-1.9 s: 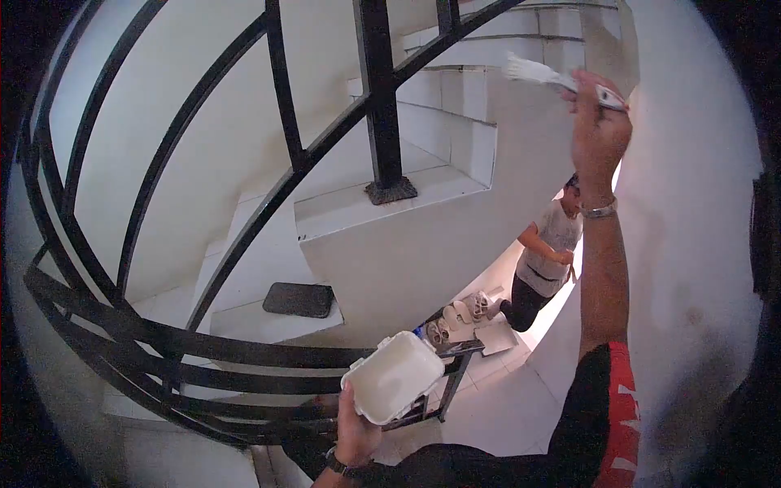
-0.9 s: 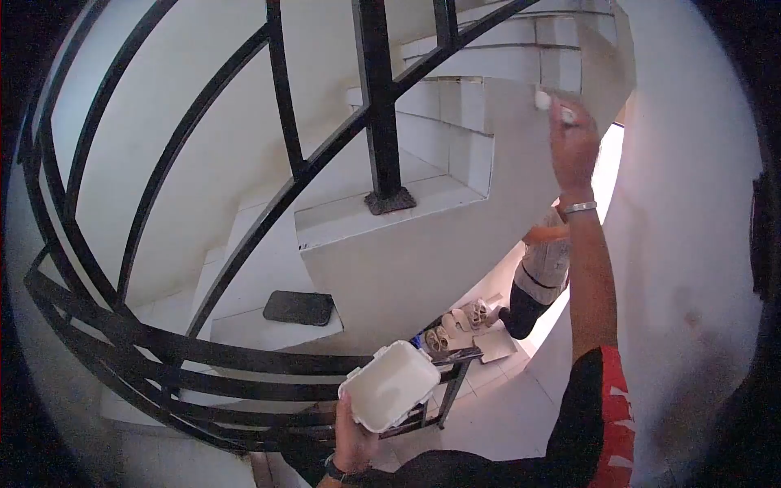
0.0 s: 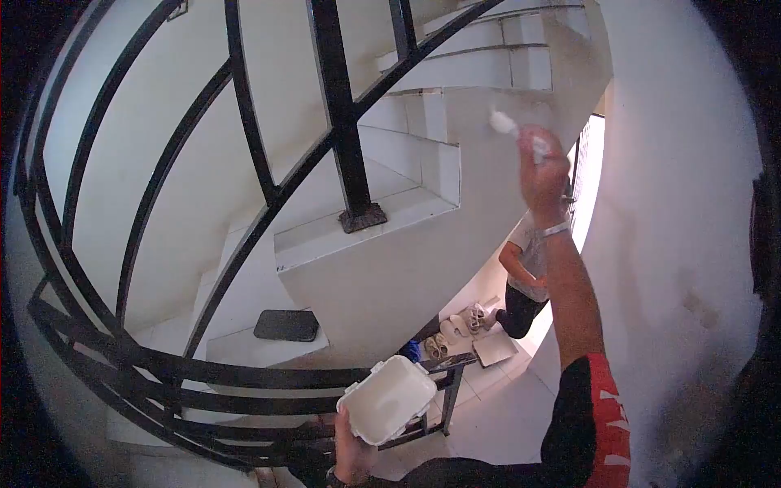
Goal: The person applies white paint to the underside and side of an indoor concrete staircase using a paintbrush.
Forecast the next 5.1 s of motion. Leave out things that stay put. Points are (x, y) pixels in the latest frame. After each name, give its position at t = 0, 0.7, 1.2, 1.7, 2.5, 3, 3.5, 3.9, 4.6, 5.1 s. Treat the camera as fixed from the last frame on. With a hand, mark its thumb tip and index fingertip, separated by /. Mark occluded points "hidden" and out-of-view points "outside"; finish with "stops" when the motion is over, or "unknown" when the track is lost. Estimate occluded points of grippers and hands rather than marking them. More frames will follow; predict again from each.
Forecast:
white paintbrush: (520, 135) (458, 349) (433, 381) (423, 354) (507, 237) (549, 95) (554, 88) (555, 101) (580, 72) (558, 60)
white plastic paint container: (387, 399) (397, 390) (396, 398) (396, 394) (400, 372) (414, 370) (414, 373) (413, 374) (397, 384) (415, 372)
left hand: (342, 405)/(361, 388) (356, 401)/(367, 384) (358, 409)/(366, 396) (362, 410)/(367, 397) (341, 382)/(378, 357) (358, 384)/(388, 362) (360, 387)/(387, 362) (360, 392)/(382, 366) (361, 403)/(373, 382) (357, 388)/(385, 362)
right hand: (519, 135)/(524, 131) (477, 358)/(457, 340) (454, 378)/(438, 376) (435, 333)/(430, 339) (543, 240)/(534, 241) (564, 95)/(559, 94) (559, 89)/(560, 86) (562, 106)/(563, 101) (582, 75)/(581, 74) (562, 61)/(561, 63)

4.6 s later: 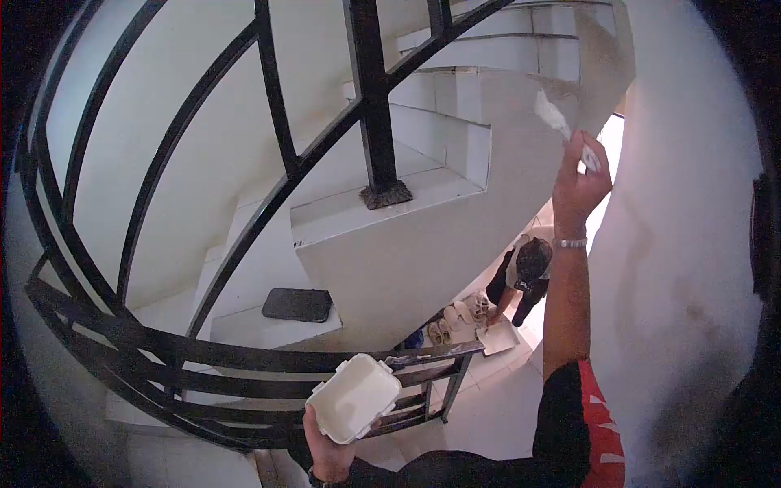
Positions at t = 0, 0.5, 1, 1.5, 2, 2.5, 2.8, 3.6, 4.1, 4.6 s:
white paintbrush: (569, 134) (537, 124) (510, 131) (410, 190) (359, 394) (344, 423) (339, 405) (336, 443) (366, 403) (373, 413)
white plastic paint container: (354, 398) (350, 401) (338, 406) (338, 404) (332, 414) (327, 426) (323, 424) (323, 432) (326, 426) (331, 431)
left hand: (321, 408)/(336, 392) (302, 405)/(332, 387) (292, 407)/(319, 391) (297, 407)/(318, 390) (293, 418)/(310, 405) (292, 430)/(304, 418) (288, 429)/(301, 417) (289, 432)/(302, 419) (291, 427)/(304, 415) (292, 426)/(320, 413)
right hand: (568, 140)/(570, 136) (540, 128)/(542, 126) (512, 131)/(515, 127) (413, 200)/(415, 189) (372, 403)/(350, 386) (366, 425)/(346, 421) (358, 411)/(349, 404) (353, 448)/(335, 446) (390, 383)/(384, 387) (408, 410)/(403, 407)

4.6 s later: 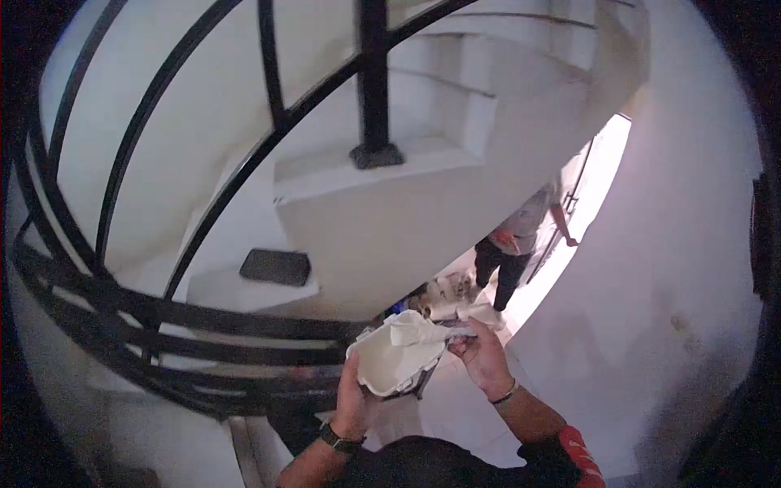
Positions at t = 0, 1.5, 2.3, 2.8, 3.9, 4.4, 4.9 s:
white paintbrush: (433, 333) (615, 94) (622, 94) (574, 68) (601, 91) (574, 50) (621, 70)
white plastic paint container: (397, 353) (475, 306) (455, 314) (454, 320) (443, 332) (434, 333) (430, 337)
left hand: (354, 349)/(379, 336) (431, 294)/(455, 290) (411, 301)/(438, 298) (413, 309)/(438, 304) (396, 322)/(425, 314) (387, 324)/(417, 316) (382, 328)/(410, 318)
right hand: (472, 324)/(464, 324) (626, 94)/(619, 94) (631, 95)/(627, 94) (588, 70)/(581, 69) (609, 94)/(605, 90) (580, 45)/(575, 50) (631, 67)/(622, 69)

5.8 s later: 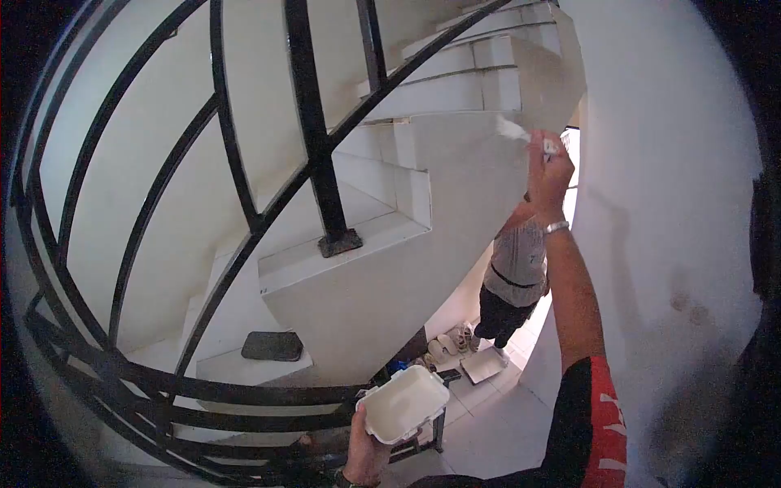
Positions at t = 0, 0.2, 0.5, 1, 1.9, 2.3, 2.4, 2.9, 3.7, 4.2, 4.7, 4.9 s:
white paintbrush: (528, 138) (497, 127) (382, 171) (378, 404) (371, 438) (381, 409) (387, 406) (409, 406) (505, 161) (516, 158) (497, 166) (518, 150)
white plastic paint container: (403, 404) (401, 406) (397, 407) (358, 442) (348, 441) (349, 439) (351, 439) (343, 444) (351, 418) (345, 422) stops
left hand: (360, 403)/(388, 392) (356, 406)/(384, 395) (354, 410)/(379, 396) (318, 442)/(341, 428) (310, 444)/(324, 432) (314, 445)/(325, 432) (315, 445)/(327, 432) (301, 440)/(332, 424) (303, 419)/(342, 405) (299, 424)/(336, 410) stops
right hand: (528, 135)/(528, 139) (495, 125)/(500, 125) (375, 179)/(379, 173) (388, 418)/(371, 398) (392, 437)/(374, 436) (396, 387)/(392, 391) (403, 382)/(399, 388) (435, 390)/(429, 394) (516, 162)/(514, 162) (526, 160)/(526, 156) (519, 170)/(513, 165) (522, 152)/(524, 148)

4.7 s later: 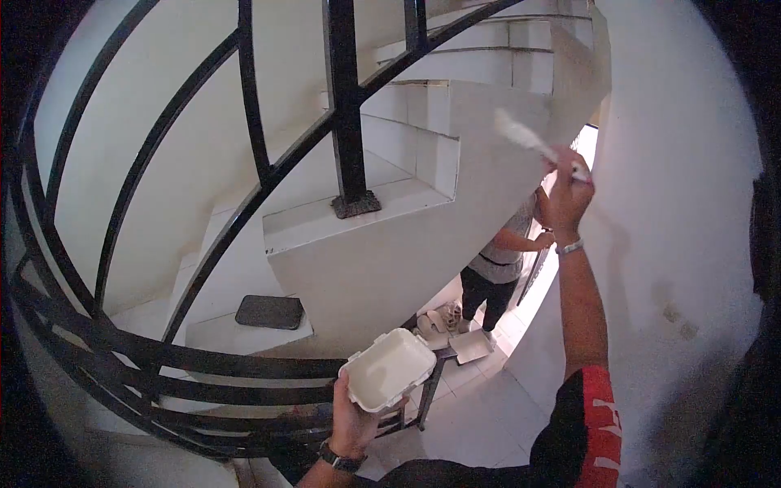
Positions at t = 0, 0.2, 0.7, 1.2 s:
white paintbrush: (543, 149) (557, 139) (538, 150) (481, 161)
right hand: (560, 155)/(555, 150) (561, 141)/(561, 137) (554, 151)/(547, 148) (492, 162)/(492, 154)

